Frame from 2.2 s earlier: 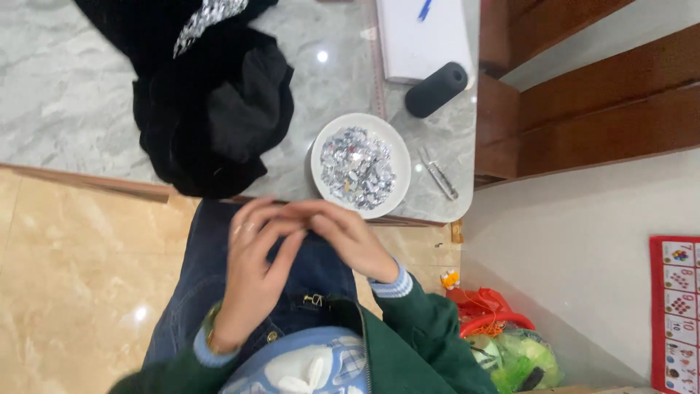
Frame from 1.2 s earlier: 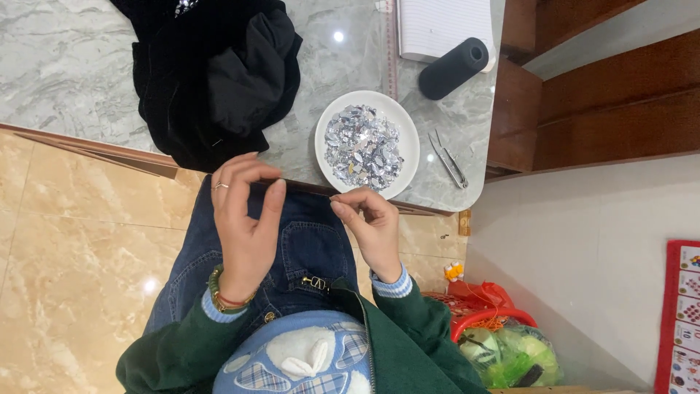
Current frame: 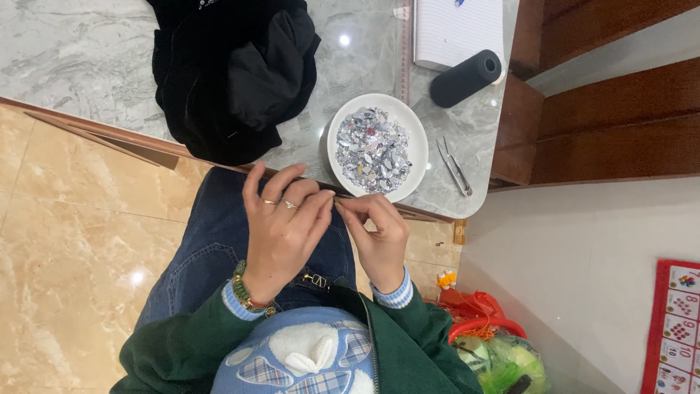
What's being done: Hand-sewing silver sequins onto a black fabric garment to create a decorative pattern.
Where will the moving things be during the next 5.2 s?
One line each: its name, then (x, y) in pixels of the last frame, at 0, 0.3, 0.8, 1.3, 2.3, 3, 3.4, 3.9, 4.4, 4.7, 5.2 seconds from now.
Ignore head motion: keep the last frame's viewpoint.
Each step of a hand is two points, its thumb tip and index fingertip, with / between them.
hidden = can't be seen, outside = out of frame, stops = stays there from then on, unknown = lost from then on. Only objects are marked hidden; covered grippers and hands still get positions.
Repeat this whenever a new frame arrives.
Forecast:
black thread spool: (465, 79) (465, 79) (465, 79) (465, 79) (472, 77) (322, 140) (321, 153) (326, 157) (327, 155) (339, 148) (328, 151)
thin sewing needle: (336, 197) (339, 199) (340, 224) hidden hidden hidden hidden hidden hidden hidden hidden
left hand: (327, 198)/(327, 197) (273, 175)/(273, 175) (336, 232)/(341, 223) (308, 160)/(309, 158) (230, 112)/(230, 119) (238, 196)/(236, 192) (278, 185)/(274, 179) (304, 188)/(298, 173) (301, 164)/(300, 162) (333, 117)/(330, 117) (415, 77)/(411, 87)
right hand: (340, 204)/(340, 200) (346, 204)/(347, 199) (339, 222)/(346, 223) (348, 188)/(368, 170) (463, 73)/(515, 54) (328, 163)/(327, 106) (332, 173)/(323, 117) (331, 176)/(335, 120) (330, 174)/(330, 123) (326, 172)/(327, 117) (427, 99)/(431, 53)

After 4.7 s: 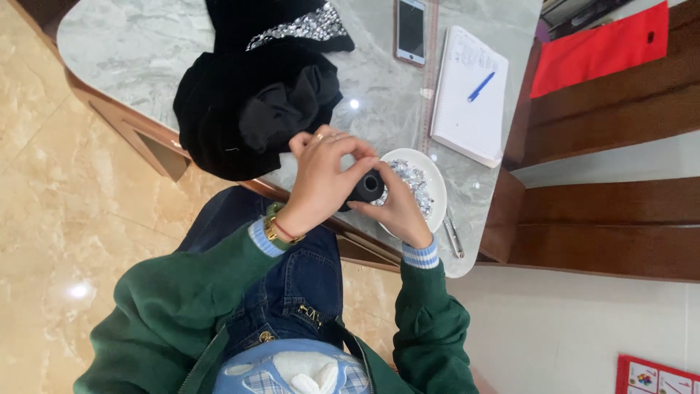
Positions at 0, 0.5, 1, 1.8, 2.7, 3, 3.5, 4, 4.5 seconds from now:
thin sewing needle: hidden hidden (347, 202) (337, 219) stops
left hand: (374, 159)/(372, 159) (457, 142)/(453, 148) (348, 213)/(348, 213) (333, 222)/(337, 221) stops
right hand: (350, 205)/(361, 159) (457, 160)/(463, 128) (363, 220)/(364, 216) (345, 216)/(342, 213) (342, 221)/(339, 219) stops

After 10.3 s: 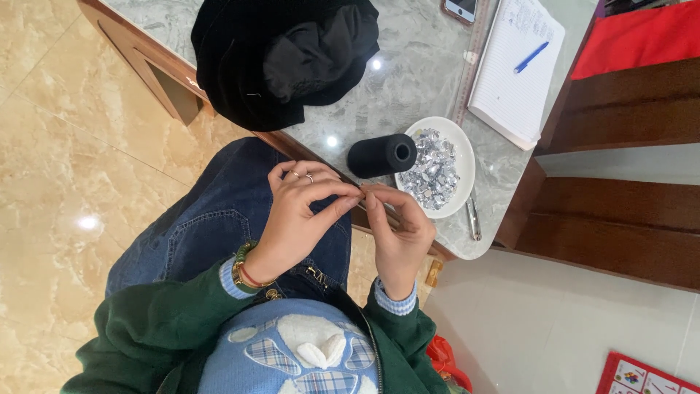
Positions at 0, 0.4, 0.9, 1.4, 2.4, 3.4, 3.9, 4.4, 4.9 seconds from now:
thin sewing needle: (362, 193) (362, 193) (362, 194) (350, 174) (342, 179) stops
left hand: (357, 196)/(361, 196) (358, 197)/(360, 197) (357, 196)/(360, 197) (350, 187)/(356, 173) (341, 177)/(344, 179) (337, 186)/(342, 176) stops
right hand: (368, 195)/(368, 194) (370, 194)/(369, 194) (369, 195)/(367, 195) (362, 188)/(356, 188) (354, 187)/(355, 181) (341, 180)/(341, 178) stops

